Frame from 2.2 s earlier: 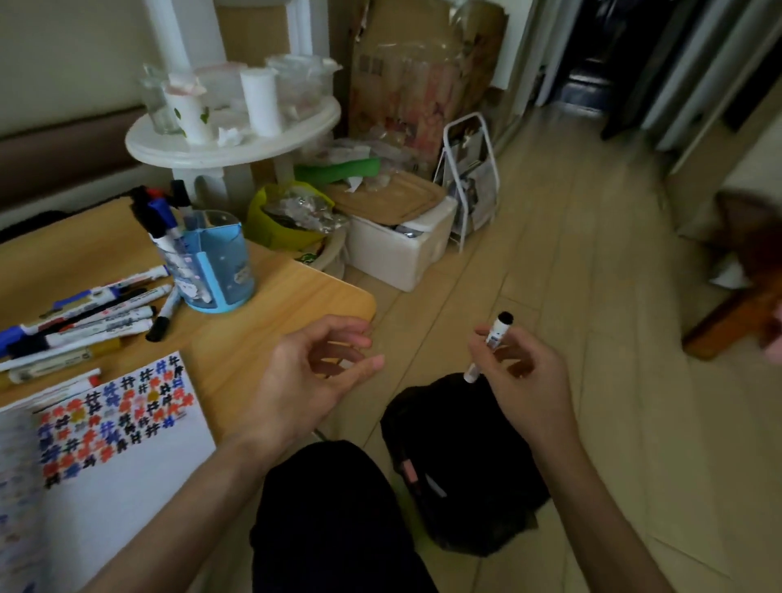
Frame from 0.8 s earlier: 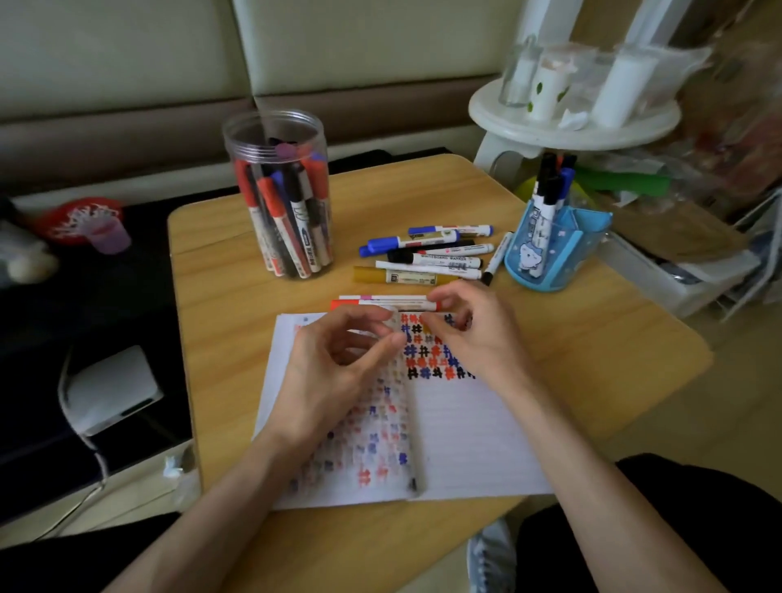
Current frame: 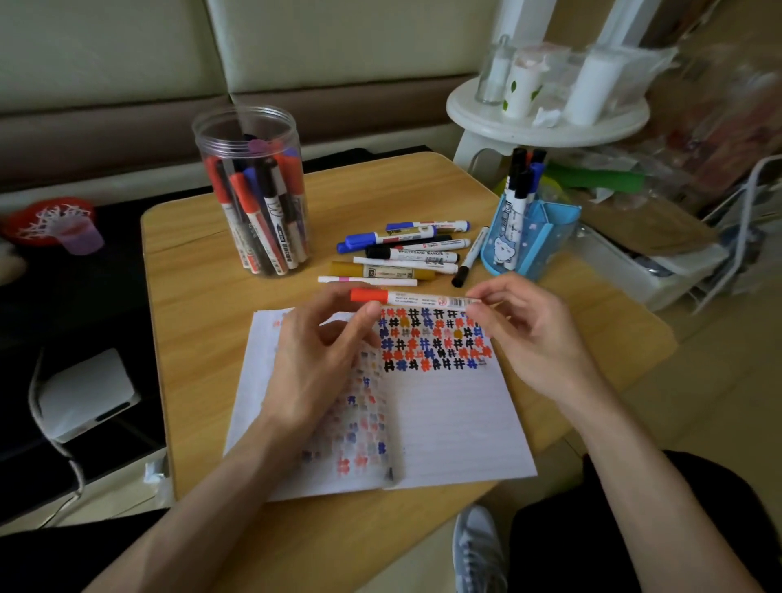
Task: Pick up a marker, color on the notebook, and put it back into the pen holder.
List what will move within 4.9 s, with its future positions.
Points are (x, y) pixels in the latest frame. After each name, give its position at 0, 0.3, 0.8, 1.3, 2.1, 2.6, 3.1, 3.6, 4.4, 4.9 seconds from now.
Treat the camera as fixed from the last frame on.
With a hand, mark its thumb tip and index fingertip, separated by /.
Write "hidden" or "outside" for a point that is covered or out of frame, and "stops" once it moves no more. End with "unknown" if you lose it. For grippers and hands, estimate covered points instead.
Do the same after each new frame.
white marker with red cap: (418, 300) (467, 307) (505, 323) (508, 329) (505, 331) (508, 324) (507, 316) (502, 309) (501, 310) (496, 311)
left hand: (379, 304)/(379, 290) (433, 322)/(431, 315) (461, 334)/(469, 330) (455, 336)/(465, 338) (455, 344)/(458, 331) (469, 344)/(470, 332) (470, 341)/(483, 347) (480, 340)/(493, 370) (470, 338)/(465, 372) (468, 334)/(456, 366)
right hand: (469, 310)/(467, 300) (503, 306)/(485, 302) (494, 323)/(482, 325) (487, 335)/(477, 330) (484, 325)/(468, 335) (487, 315)/(473, 333) (487, 307)/(470, 330) (490, 297)/(473, 334) (487, 296)/(461, 324) (485, 295)/(461, 322)

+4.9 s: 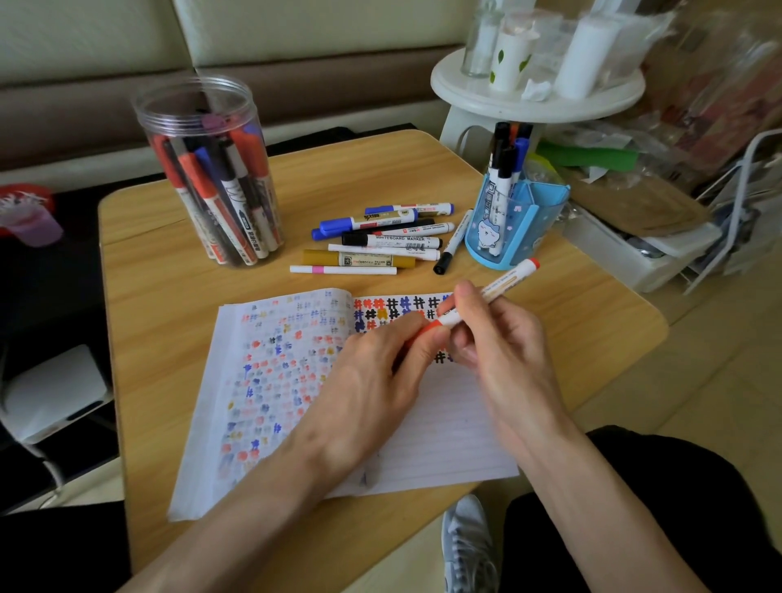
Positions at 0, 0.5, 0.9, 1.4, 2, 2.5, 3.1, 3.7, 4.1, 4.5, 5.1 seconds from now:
white marker with red cap: (478, 300) (478, 296) (564, 266) (526, 305) (531, 315) (528, 316) (527, 318) (525, 318) (532, 303) (499, 315) (497, 320)
left hand: (443, 328)/(430, 362) (445, 326)/(430, 361) (401, 336)/(386, 382) (412, 334)/(411, 349) (423, 340)/(424, 338) (426, 341)/(427, 342) (426, 343)/(427, 331) (416, 338)/(428, 322) (422, 339)/(426, 328) (414, 340)/(421, 325) (415, 342)/(433, 323)
right hand: (462, 284)/(436, 315) (460, 282)/(436, 313) (554, 247)/(527, 274) (492, 308)/(482, 321) (493, 319)/(492, 329) (488, 323)/(488, 330) (489, 325)/(489, 332) (489, 327)/(489, 336) (497, 310)/(492, 308) (486, 318)/(471, 313) (473, 327)/(459, 319)

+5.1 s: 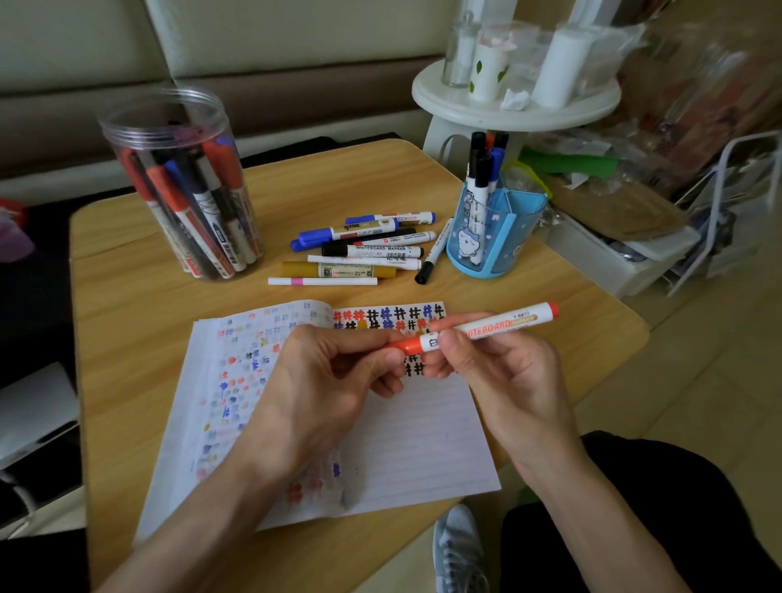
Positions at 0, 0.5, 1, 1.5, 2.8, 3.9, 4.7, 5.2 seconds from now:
white marker with red cap: (474, 330) (456, 290) (500, 148) (495, 156) (507, 218) (500, 216) stops
thin white pen with pink band: (323, 281) (323, 281) (323, 281) (323, 281) (323, 281) (323, 281) (321, 292) (397, 307)
left hand: (392, 355)/(410, 334) (405, 322)/(413, 318) (464, 144)/(466, 139) (492, 109)/(486, 80) (508, 207)/(532, 160) (320, 336)/(321, 296) (263, 317)/(234, 278) (335, 332)/(350, 332)
right hand: (449, 338)/(435, 330) (493, 284)/(480, 275) (527, 245)/(554, 213) (547, 227)/(573, 196) (534, 231)/(557, 203) (363, 302)/(362, 260) (360, 292)/(355, 283) (377, 312)/(363, 325)

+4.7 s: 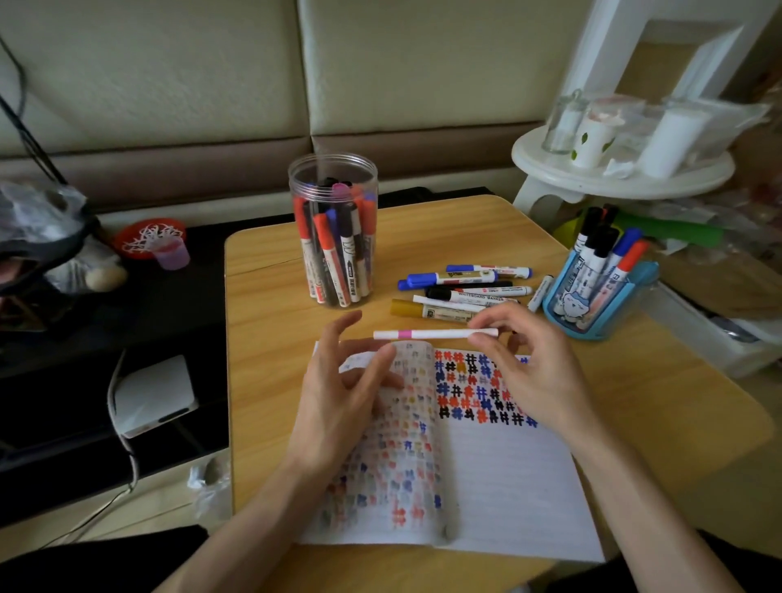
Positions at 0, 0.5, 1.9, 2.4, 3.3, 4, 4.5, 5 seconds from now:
thin white pen with pink band: (435, 334) (514, 359) (497, 402) (503, 400) (520, 392) (530, 392) (547, 402) (755, 428)
left hand: (390, 349)/(366, 311) (455, 373)/(466, 375) (424, 407)/(425, 405) (424, 408)/(425, 403) (447, 410)/(450, 405) (473, 411)/(474, 401) (490, 417)/(493, 406) (669, 469)/(660, 407)
right hand: (471, 339)/(468, 330) (496, 361)/(479, 370) (461, 409)/(457, 411) (465, 407)/(463, 412) (495, 398)/(485, 390) (513, 389)/(492, 400) (531, 399)/(509, 399) outside/(766, 412)

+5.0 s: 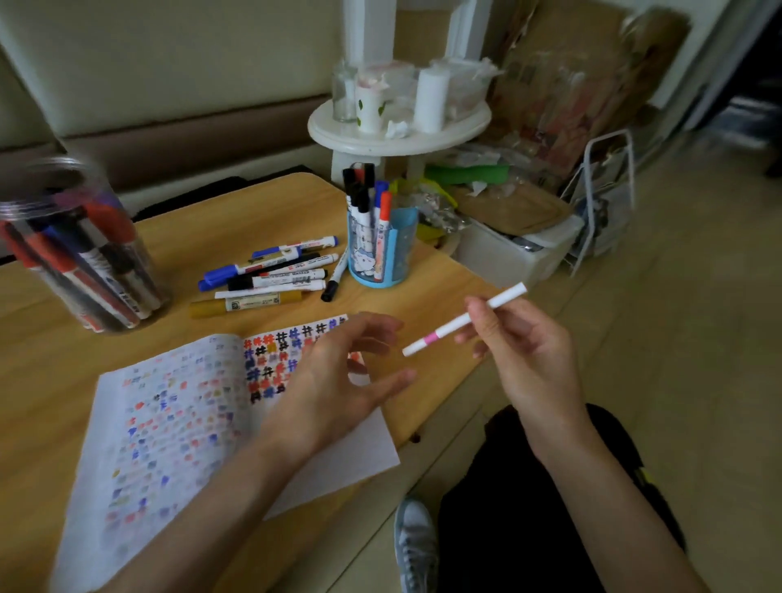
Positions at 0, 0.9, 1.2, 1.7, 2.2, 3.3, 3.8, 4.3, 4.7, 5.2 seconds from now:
gold paint marker: (247, 302) (247, 302) (247, 302) (247, 302) (259, 308) (283, 319) (304, 318) (295, 326) (350, 272) (353, 307)
left hand: (421, 372)/(411, 325) (350, 361)/(350, 337) (257, 353)/(257, 337) (208, 347)/(207, 331) (213, 341)/(212, 326) (249, 361)/(254, 340) (262, 354)/(273, 380) (260, 359)/(270, 346) (231, 359)/(252, 376) (227, 376)/(243, 383)
right hand: (484, 304)/(474, 304) (437, 322)/(435, 306) (312, 309)/(309, 291) (270, 311)/(270, 286) (283, 311)/(289, 286) (257, 330)/(260, 332) (274, 332)/(272, 344) (274, 322)/(272, 353) (327, 273)/(310, 298) (322, 314)/(322, 323)

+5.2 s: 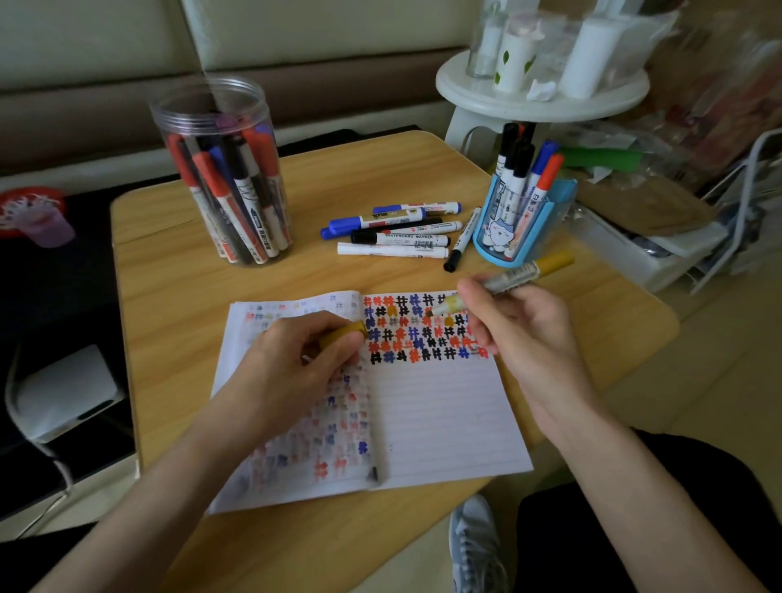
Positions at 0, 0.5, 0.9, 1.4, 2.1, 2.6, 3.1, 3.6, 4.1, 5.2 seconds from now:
gold paint marker: (502, 284) (443, 323) (436, 326) (438, 328) (444, 328) (439, 330) (436, 330) (465, 299) (450, 307) (478, 280)
left hand: (362, 333)/(367, 342) (348, 332)/(356, 345) (347, 331)/(358, 343) (349, 332)/(358, 338) (348, 332)/(359, 337) (349, 333)/(360, 336) (352, 333)/(362, 332) (363, 341)/(365, 316) (394, 329)/(397, 308) (436, 288)/(430, 279)
right hand: (467, 285)/(460, 295) (401, 337)/(402, 341) (396, 342)/(398, 343) (396, 344)/(399, 345) (401, 346)/(403, 345) (396, 348)/(399, 349) (396, 348)/(398, 353) (434, 305)/(426, 309) (448, 305)/(430, 318) (499, 279)/(479, 267)

